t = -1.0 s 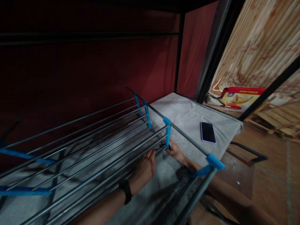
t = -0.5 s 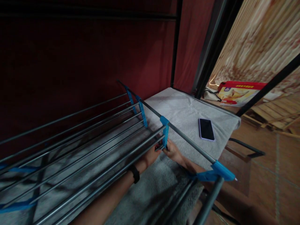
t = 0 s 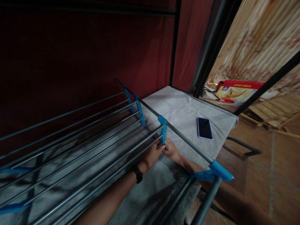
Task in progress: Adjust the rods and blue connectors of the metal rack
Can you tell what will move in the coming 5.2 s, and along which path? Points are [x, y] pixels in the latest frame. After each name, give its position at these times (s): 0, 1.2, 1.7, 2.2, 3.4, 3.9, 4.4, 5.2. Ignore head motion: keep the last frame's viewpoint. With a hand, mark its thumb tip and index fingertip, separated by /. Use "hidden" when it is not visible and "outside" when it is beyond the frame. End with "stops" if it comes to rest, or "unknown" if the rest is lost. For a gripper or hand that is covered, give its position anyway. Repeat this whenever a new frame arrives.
metal rack with blue connectors: [109, 160] [109, 159] [109, 163] [108, 167] [114, 167] [115, 167] stops

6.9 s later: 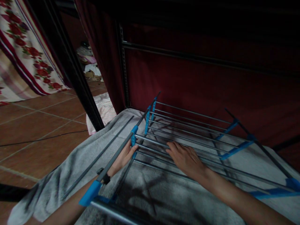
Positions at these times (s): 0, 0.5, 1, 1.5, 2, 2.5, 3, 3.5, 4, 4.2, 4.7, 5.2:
metal rack with blue connectors: [184, 159] [185, 160] [185, 159] [186, 159] [187, 160] [188, 161] [190, 162] [188, 162] [187, 163] [187, 163] [186, 161] [183, 161]
right hand: [169, 151]/[167, 149] [169, 151]/[168, 150] [169, 150]/[169, 153] [170, 150]/[168, 148] [171, 150]/[170, 150] [174, 151]/[171, 149] [175, 151]/[173, 150] [176, 152]/[173, 148] [178, 152]/[174, 150] [178, 152]/[174, 150] [179, 156]/[173, 147] [198, 173]/[179, 164]

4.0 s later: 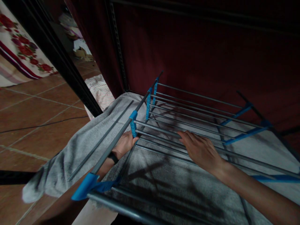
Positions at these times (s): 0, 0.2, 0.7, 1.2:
right hand: [182, 140]/[178, 137] [183, 139]/[178, 137] [183, 143]/[177, 134] [203, 161]/[183, 152]

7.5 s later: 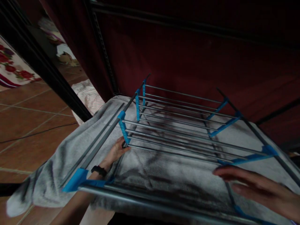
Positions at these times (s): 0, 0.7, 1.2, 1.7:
right hand: [224, 184]/[211, 169] [154, 153]/[150, 147] [145, 151]/[142, 150] [144, 151]/[138, 149]

